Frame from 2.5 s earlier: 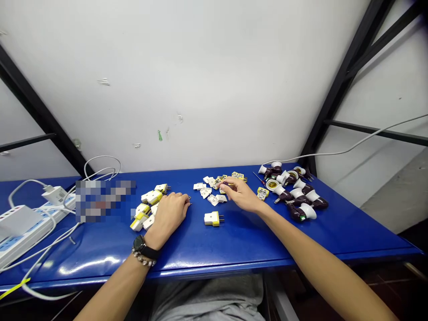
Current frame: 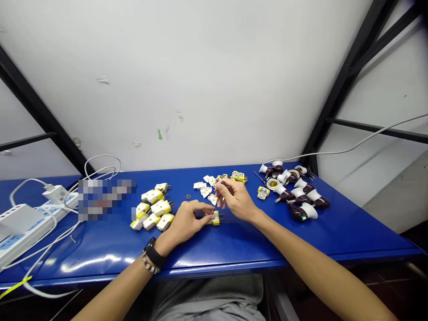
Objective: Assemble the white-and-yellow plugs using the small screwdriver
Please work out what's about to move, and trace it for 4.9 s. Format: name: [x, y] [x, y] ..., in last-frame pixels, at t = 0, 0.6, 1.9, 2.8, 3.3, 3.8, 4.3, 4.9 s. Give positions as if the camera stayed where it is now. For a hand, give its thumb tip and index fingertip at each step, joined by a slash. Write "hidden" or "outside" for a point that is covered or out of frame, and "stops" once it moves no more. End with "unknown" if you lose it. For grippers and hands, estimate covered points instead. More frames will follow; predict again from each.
small screwdriver: [219, 195] [214, 194] [210, 196] [210, 198] [212, 198] [211, 199] [212, 198] [239, 172]
right hand: [216, 184]/[217, 195] [204, 186]/[212, 198] [206, 198]/[203, 192] [208, 197]/[204, 196] [208, 196]/[209, 199] [208, 197]/[206, 195] [209, 195]/[208, 202] [232, 169]/[228, 170]

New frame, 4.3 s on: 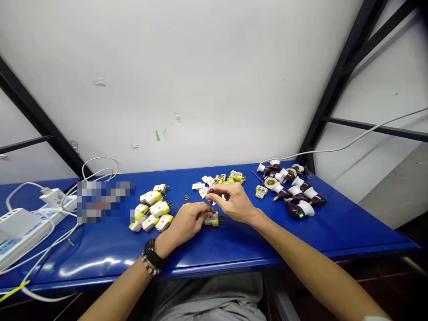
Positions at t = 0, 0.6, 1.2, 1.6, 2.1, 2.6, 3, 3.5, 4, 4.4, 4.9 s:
small screwdriver: [211, 197] [237, 172] [233, 181] [231, 186] [229, 191] [222, 208] [221, 209] [226, 191] [228, 184] [228, 186] [225, 178]
white-and-yellow plug: [212, 219] [212, 218] [155, 198] stops
yellow plug body: hidden [225, 189] [225, 189] [224, 191] [223, 201] [214, 221] stops
white plug cover: hidden [220, 198] [220, 198] [220, 198] [212, 200] [210, 214] stops
left hand: [208, 211]/[213, 218] [212, 222]/[213, 218] [155, 199]/[152, 196] [206, 205]/[211, 196] [213, 201]/[213, 197] [212, 218]/[212, 215] [212, 222]/[216, 219] [186, 203]/[188, 198] [186, 202]/[187, 203] [183, 200]/[189, 201] [201, 188]/[201, 190]
right hand: [207, 195]/[206, 202] [229, 168]/[226, 169] [232, 194]/[230, 185] [229, 195]/[228, 188] [231, 207]/[224, 191] [222, 226]/[210, 203] [220, 227]/[209, 205] [219, 195]/[216, 193] [218, 184]/[217, 188] [221, 176]/[218, 182] [229, 170]/[226, 176]

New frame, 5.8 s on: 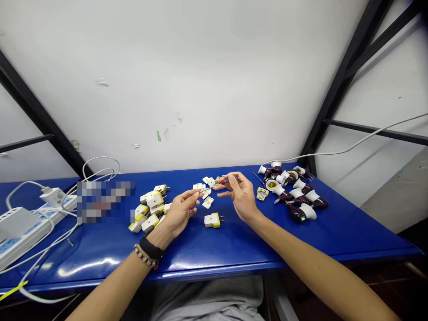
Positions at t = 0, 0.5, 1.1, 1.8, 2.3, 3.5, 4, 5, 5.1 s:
small screwdriver: [224, 181] [221, 188] [215, 199] [213, 199] [212, 202] stops
tiny metal screw: [200, 192] [212, 201] hidden hidden hidden hidden hidden hidden hidden
left hand: [202, 192]/[200, 190] [212, 204]/[212, 203] [214, 217]/[215, 216] [213, 215]/[214, 220] [213, 215]/[217, 222] [215, 215]/[218, 216] [215, 214]/[216, 216] [211, 214]/[214, 220] [210, 214]/[215, 219]
right hand: [228, 174]/[226, 179] [229, 174]/[227, 180] [212, 192]/[212, 199] [209, 194]/[211, 201] [210, 196]/[207, 194] [207, 202]/[211, 203] [208, 202]/[210, 200] [208, 200]/[206, 194] [209, 199]/[207, 198]

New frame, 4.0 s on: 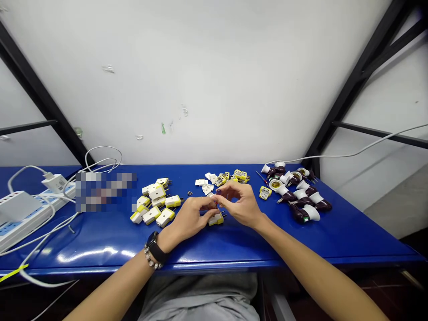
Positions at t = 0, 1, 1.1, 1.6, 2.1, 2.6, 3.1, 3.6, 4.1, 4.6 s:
small screwdriver: [216, 197] [214, 196] [214, 196] [217, 198] [219, 199] [224, 202] [227, 204] [230, 206] [227, 201] [226, 201]
yellow plug body: [217, 219] [216, 219] [216, 219] [216, 219] [217, 219] [177, 187] [175, 190] [172, 193] stops
white plug cover: [215, 217] [215, 217] [215, 217] [215, 217] [216, 216] [175, 185] [173, 188] [171, 190] stops
yellow plug body: hidden hidden hidden hidden hidden [240, 188] [232, 198] [221, 213] [218, 211] [217, 211]
white plug cover: [211, 198] [211, 198] [211, 198] [211, 198] [211, 198] [211, 198] [211, 198] [207, 203] [213, 208] [215, 208]
left hand: [218, 210]/[219, 212] [213, 210]/[216, 216] [212, 210]/[218, 215] [213, 211]/[219, 216] [216, 215]/[221, 212] [179, 191]/[179, 184] [198, 202]/[201, 194] [210, 205]/[212, 199] [215, 210]/[215, 208] [217, 213]/[216, 207]
right hand: [212, 198]/[214, 195] [213, 196]/[210, 189] [214, 194]/[212, 193] [212, 197]/[214, 194] [218, 189]/[217, 189] [239, 186]/[245, 183] [239, 203]/[233, 193] [229, 218]/[221, 207] [223, 214]/[214, 194] [223, 215]/[213, 196]

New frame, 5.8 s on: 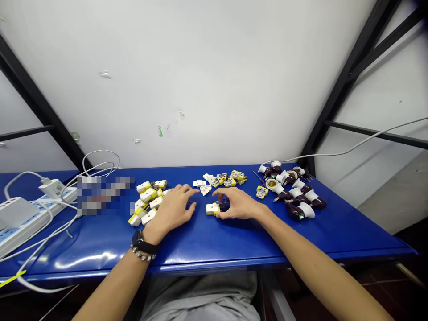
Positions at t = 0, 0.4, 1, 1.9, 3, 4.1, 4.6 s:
small screwdriver: [223, 201] [227, 188] [222, 183] [221, 190] [212, 189] [215, 191] [215, 193]
tiny metal screw: hidden hidden [209, 195] [215, 202] hidden hidden hidden
left hand: [196, 204]/[201, 194] [192, 201]/[192, 204] [207, 199]/[211, 198] [212, 207]/[216, 201] [211, 201]/[214, 204] [211, 204]/[215, 207] [210, 204]/[216, 207]
right hand: [217, 216]/[211, 197] [216, 190]/[217, 190] [231, 169]/[227, 176] [219, 181]/[219, 188] [213, 187]/[208, 182] [209, 189]/[213, 191] [211, 188]/[210, 185]

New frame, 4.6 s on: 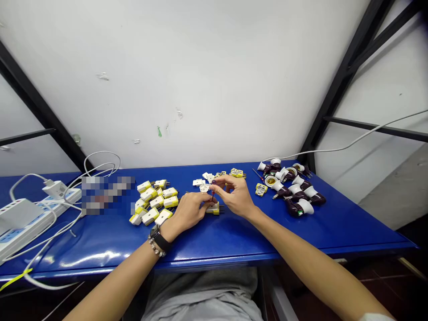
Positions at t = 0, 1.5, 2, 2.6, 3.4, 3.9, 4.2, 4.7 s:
small screwdriver: [213, 191] [239, 164] hidden hidden hidden [228, 196] stops
yellow plug body: [213, 209] [214, 208] [192, 187] [186, 185] [179, 182] stops
white plug cover: [212, 206] [212, 206] [190, 185] [184, 182] [178, 180] stops
yellow plug body: [261, 189] hidden [259, 191] [227, 203] [223, 205] [222, 204] [220, 206] [219, 207]
white plug cover: [204, 188] [204, 188] [204, 188] [204, 188] [212, 202] [210, 198] [217, 202] [216, 203]
left hand: [210, 202]/[216, 204] [217, 213]/[217, 200] [191, 190]/[191, 183] [192, 190]/[200, 182] [217, 211]/[219, 200] [213, 203]/[211, 197] [220, 207]/[220, 204] [220, 209]/[219, 205]
right hand: [209, 185]/[209, 183] [236, 165]/[232, 162] [259, 191]/[262, 186] [224, 201]/[235, 200] [222, 199]/[227, 197] [224, 211]/[223, 201] [222, 212]/[217, 201] [221, 212]/[218, 204]

